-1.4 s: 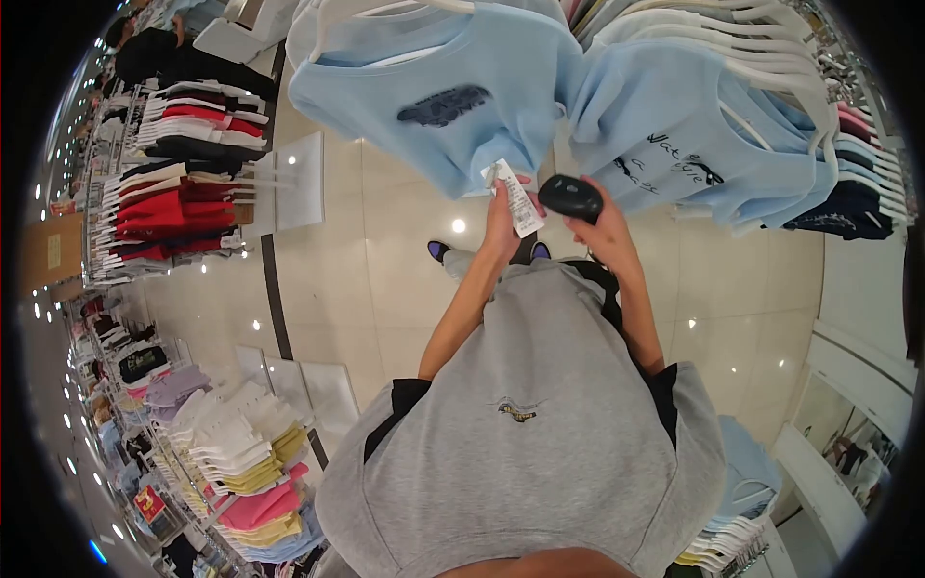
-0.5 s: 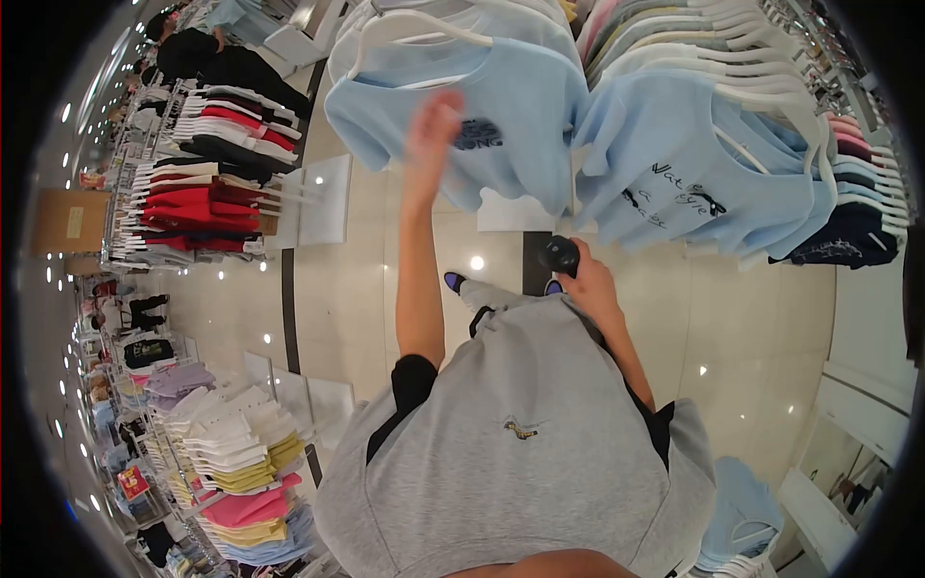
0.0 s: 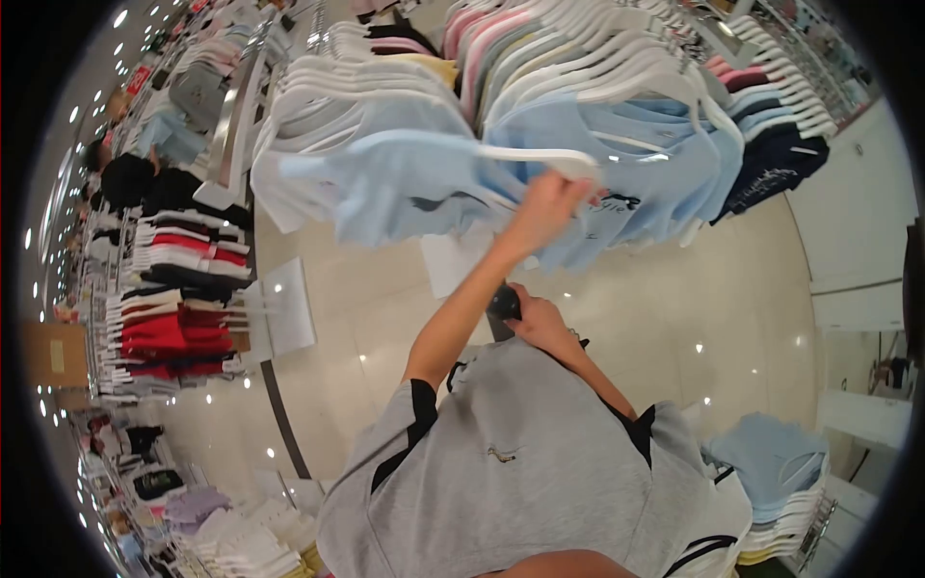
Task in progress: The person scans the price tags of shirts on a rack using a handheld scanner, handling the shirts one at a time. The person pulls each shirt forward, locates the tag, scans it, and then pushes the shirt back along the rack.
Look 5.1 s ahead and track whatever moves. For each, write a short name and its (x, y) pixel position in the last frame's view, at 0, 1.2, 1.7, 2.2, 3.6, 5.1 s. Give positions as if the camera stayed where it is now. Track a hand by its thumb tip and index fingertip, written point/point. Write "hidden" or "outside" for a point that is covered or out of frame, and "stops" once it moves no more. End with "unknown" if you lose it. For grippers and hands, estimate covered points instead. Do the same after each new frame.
black handheld barcode scanner: (504, 302) (487, 315) (465, 263) (464, 287) (504, 270) (491, 305)
light blue T-shirt with dark patch print: (426, 195) (632, 198) stops
white T-shirt with pink hearts: (354, 127) (372, 176) (387, 253) (402, 258) (383, 257) (385, 272)
left hand: (588, 178)/(590, 179) (363, 143)/(346, 133) (382, 243)/(365, 218) (472, 332)/(460, 321) (375, 249)/(353, 239) (353, 274)/(357, 264)
right hand: (510, 320)/(515, 282) (496, 328)/(490, 293) (468, 278)/(470, 253) (473, 300)/(464, 272) (503, 287)/(506, 270) (496, 322)/(496, 290)

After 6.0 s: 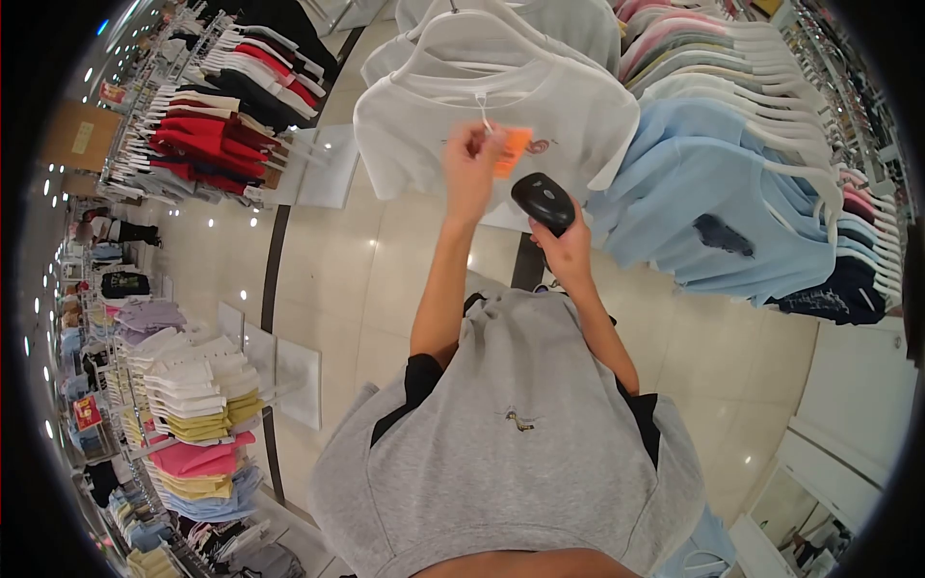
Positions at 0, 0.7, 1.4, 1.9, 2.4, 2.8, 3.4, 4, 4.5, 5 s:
black handheld barcode scanner: (543, 202) (548, 211) (566, 217) (575, 213) (587, 215) (588, 219) (614, 239) (565, 216) (566, 207) (539, 193)
white T-shirt with pink hearts: (499, 142) (488, 128) (536, 131) (677, 214) (731, 250) (722, 254) (716, 232) stops
pale gray T-shirt with blue lettering: (531, 111) (531, 111) (531, 111) (531, 111) (531, 111) (531, 111) (531, 111) (520, 118) (519, 144) (493, 129)
left hand: (499, 133)/(496, 133) (470, 80)/(467, 60) (461, 25)/(485, 15) (806, 252)/(805, 251) (817, 185)/(815, 203) (842, 242)/(821, 255) (719, 160)/(722, 170) (495, 69)/(474, 57) (508, 97)/(494, 102) (512, 254)/(507, 240)
right hand: (533, 219)/(548, 196) (541, 226)/(548, 213) (559, 231)/(569, 216) (571, 241)/(581, 223) (587, 238)/(594, 224) (590, 244)/(599, 230) (595, 239)/(603, 231) (557, 227)/(563, 219) (561, 222)/(573, 201) (538, 206)/(535, 206)

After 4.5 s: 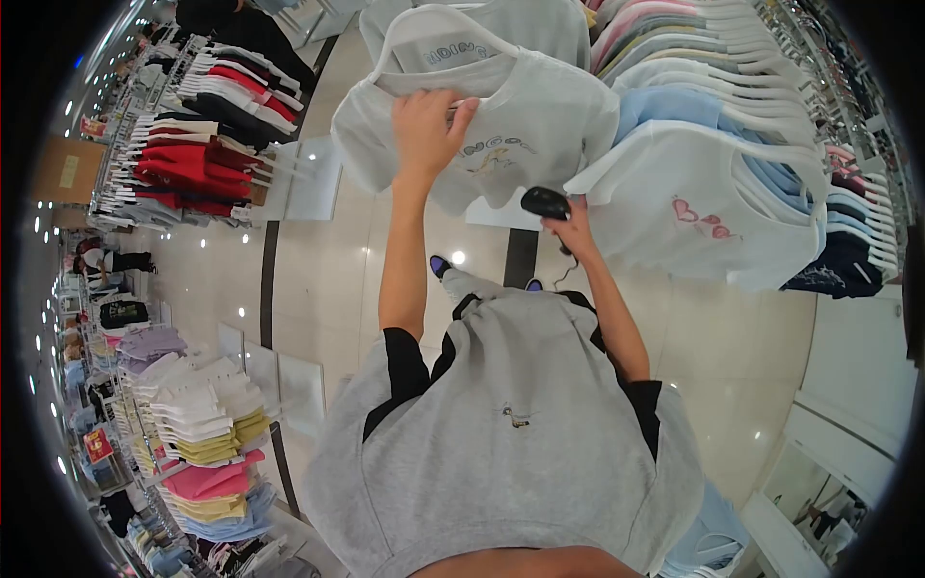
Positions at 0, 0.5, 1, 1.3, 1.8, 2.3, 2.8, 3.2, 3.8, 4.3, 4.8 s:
black handheld barcode scanner: (546, 204) (517, 193) (553, 200) (567, 256) (565, 262) (562, 263) (561, 266) (551, 270) (578, 300) hidden hidden
pale gray T-shirt with blue lettering: (488, 149) (465, 133) (489, 145) (480, 138) (479, 142) (477, 139) (474, 136) (508, 114) (698, 203) (688, 227) (689, 223)
left hand: (472, 103)/(459, 109) (498, 255)/(492, 241) (504, 208)/(509, 208) (522, 198)/(514, 188) (509, 203)/(511, 207) (508, 207)/(510, 213) (492, 165)/(479, 148) (455, 21)/(489, 28) (833, 198)/(832, 205) (810, 215)/(809, 222) (824, 197)/(818, 208)
right hand: (543, 220)/(553, 197) (517, 207)/(514, 206) (551, 217)/(563, 186) (569, 273)/(579, 242) (570, 283)/(579, 248) (571, 281)/(575, 245) (569, 284)/(573, 249) (560, 289)/(563, 254) (580, 312)/(589, 283) (577, 313)/(585, 294) (586, 310)/(598, 285)

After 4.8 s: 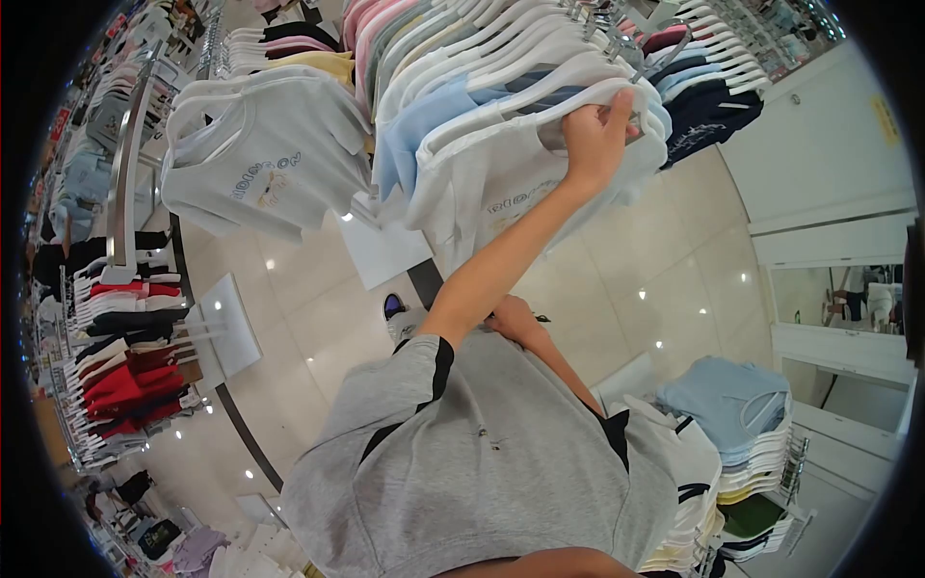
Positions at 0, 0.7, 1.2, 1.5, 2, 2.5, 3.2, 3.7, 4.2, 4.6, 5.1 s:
black handheld barcode scanner: hidden hidden (455, 312) (425, 333) (408, 340) (376, 283) (331, 316) (389, 280) (405, 339) (395, 339) (413, 343)
pale gray T-shirt with blue lettering: (269, 172) (269, 172) (269, 172) (269, 172) (222, 234) (246, 347) (304, 270) (332, 256) (300, 276) (314, 274) (297, 284)
left hand: (627, 88)/(632, 99) (610, 69)/(612, 76) (516, 158)/(527, 163) (267, 168)/(241, 156) (243, 208)/(230, 208) (265, 320)/(251, 313) (381, 316)/(373, 298) (363, 291)/(377, 307) (366, 303)/(358, 299) (365, 302)/(359, 301) (349, 302)/(322, 285)
right hand: (489, 319)/(485, 292) (489, 320)/(485, 295) (467, 326)/(465, 295) (438, 344)/(427, 316) (423, 354)/(414, 325) (382, 299)/(380, 277) (339, 337)/(332, 321) (384, 302)/(390, 276) (416, 354)/(412, 321) (402, 357)/(405, 327) (421, 358)/(423, 328)

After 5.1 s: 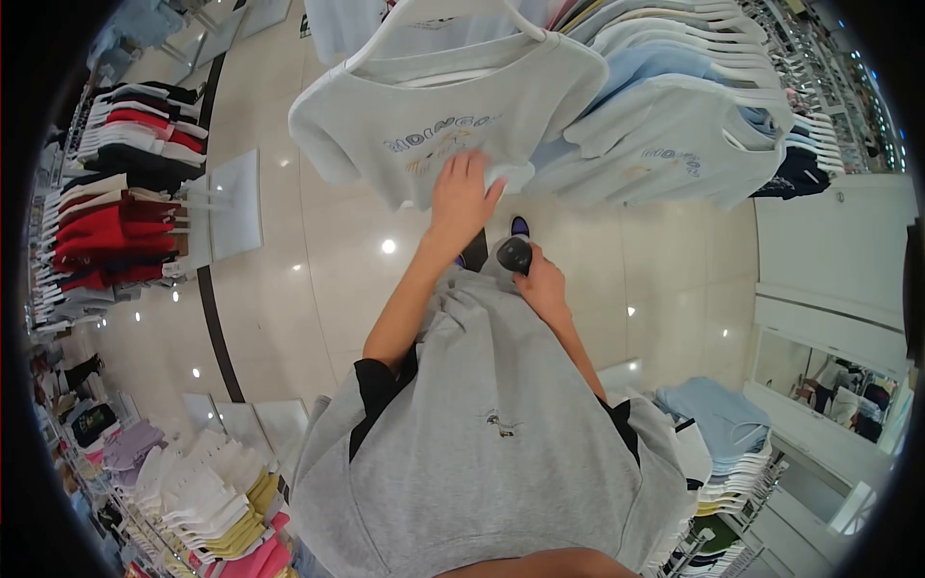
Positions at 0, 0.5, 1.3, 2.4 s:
black handheld barcode scanner: (515, 256) (520, 259) (536, 256) (549, 264)
pale gray T-shirt with blue lettering: (441, 137) (508, 62) (639, 189) (676, 155)
left hand: (494, 180)/(477, 148) outside (708, 248)/(700, 230) (742, 184)/(757, 164)
right hand: (518, 273)/(531, 244) (522, 276)/(539, 249) (536, 273)/(555, 248) (549, 281)/(566, 258)

